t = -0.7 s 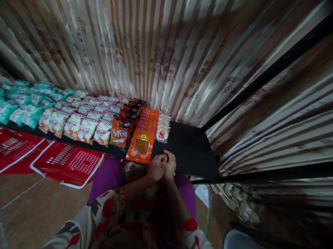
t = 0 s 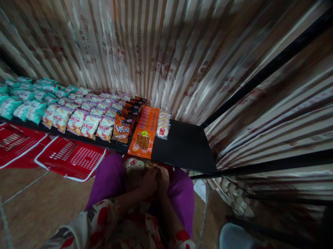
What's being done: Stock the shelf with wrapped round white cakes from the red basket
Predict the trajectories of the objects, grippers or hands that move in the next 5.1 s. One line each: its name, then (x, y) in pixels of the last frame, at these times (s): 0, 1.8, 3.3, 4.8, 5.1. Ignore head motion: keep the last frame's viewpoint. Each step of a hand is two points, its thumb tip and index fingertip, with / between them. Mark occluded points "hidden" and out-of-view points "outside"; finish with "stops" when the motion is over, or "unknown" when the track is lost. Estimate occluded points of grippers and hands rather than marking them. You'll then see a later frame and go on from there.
left hand: (155, 177)/(160, 174) (150, 179)/(153, 175) (153, 176)/(156, 173) (156, 162)/(157, 163) (156, 161)/(157, 160)
right hand: (159, 171)/(156, 168) (159, 171)/(160, 169) (158, 171)/(158, 172) (168, 167)/(161, 167) (167, 167)/(162, 167)

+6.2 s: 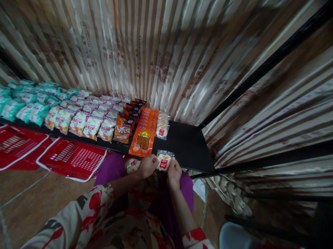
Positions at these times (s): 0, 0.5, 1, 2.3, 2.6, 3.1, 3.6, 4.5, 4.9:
wrapped round white cake: (164, 161) (164, 155) (165, 150) (164, 141) (164, 139) (163, 137) stops
left hand: (158, 161)/(158, 162) (157, 155)/(158, 156) (158, 149)/(158, 150) (156, 142)/(158, 140) (156, 140)/(158, 138) (156, 138)/(157, 136) stops
right hand: (173, 158)/(168, 163) (172, 157)/(168, 155) (171, 153)/(170, 151) (168, 143)/(168, 142) (168, 142)/(168, 141) (168, 139)/(167, 139) stops

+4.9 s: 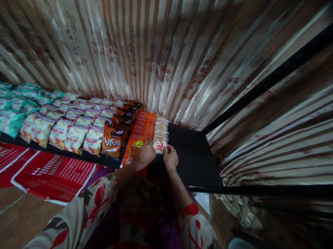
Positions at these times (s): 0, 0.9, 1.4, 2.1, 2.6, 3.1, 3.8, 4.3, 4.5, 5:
left hand: (152, 147)/(154, 143) (157, 155)/(160, 149) (159, 155)/(161, 150) (163, 167)/(165, 164) (164, 182)/(165, 178) (158, 198)/(161, 192) (144, 198)/(148, 192) (138, 198)/(141, 186) (138, 199)/(141, 187) (135, 194)/(138, 182)
right hand: (166, 148)/(166, 147) (166, 148)/(168, 143) (166, 149)/(169, 145) (166, 163)/(164, 158) (165, 178)/(161, 170) (160, 189)/(155, 183) (147, 192)/(143, 185) (143, 193)/(138, 185) (142, 193)/(137, 185) (140, 188)/(136, 182)

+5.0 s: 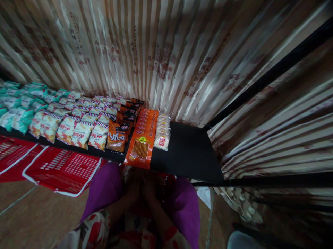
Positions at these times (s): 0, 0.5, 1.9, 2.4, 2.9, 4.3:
wrapped round white cake: hidden hidden hidden (157, 181) (161, 185) (163, 187)
right hand: (143, 182)/(139, 176) (143, 183)/(139, 180) (152, 184)/(147, 180) (154, 189)/(154, 180) (162, 190)/(158, 183) (170, 182)/(167, 179)

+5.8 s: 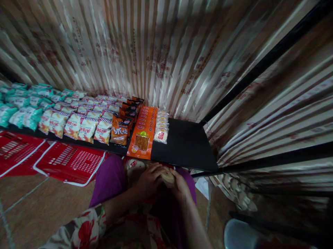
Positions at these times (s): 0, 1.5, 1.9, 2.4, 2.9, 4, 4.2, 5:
wrapped round white cake: (168, 177) (163, 166) (163, 164) (162, 162) (164, 152) (163, 144) (162, 143) (162, 140)
left hand: (162, 178)/(166, 171) (157, 165)/(160, 167) (157, 164)/(158, 167) (156, 161)/(156, 162) (158, 155)/(159, 150) (159, 152)/(159, 142) (159, 150)/(159, 141) (158, 147)/(158, 140)
right hand: (169, 169)/(165, 169) (175, 163)/(165, 165) (170, 165)/(167, 163) (168, 162)/(167, 160) (170, 153)/(168, 152) (169, 143)/(168, 143) (168, 143)/(167, 142) (168, 140)/(168, 140)

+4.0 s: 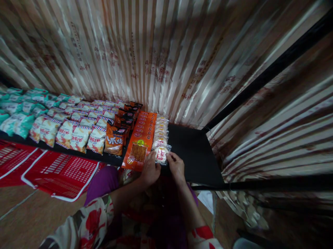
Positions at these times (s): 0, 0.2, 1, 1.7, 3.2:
left hand: (157, 164)/(157, 152) (157, 162)/(157, 152) (156, 158)/(156, 149) (156, 157)/(156, 148) (159, 162)/(162, 154)

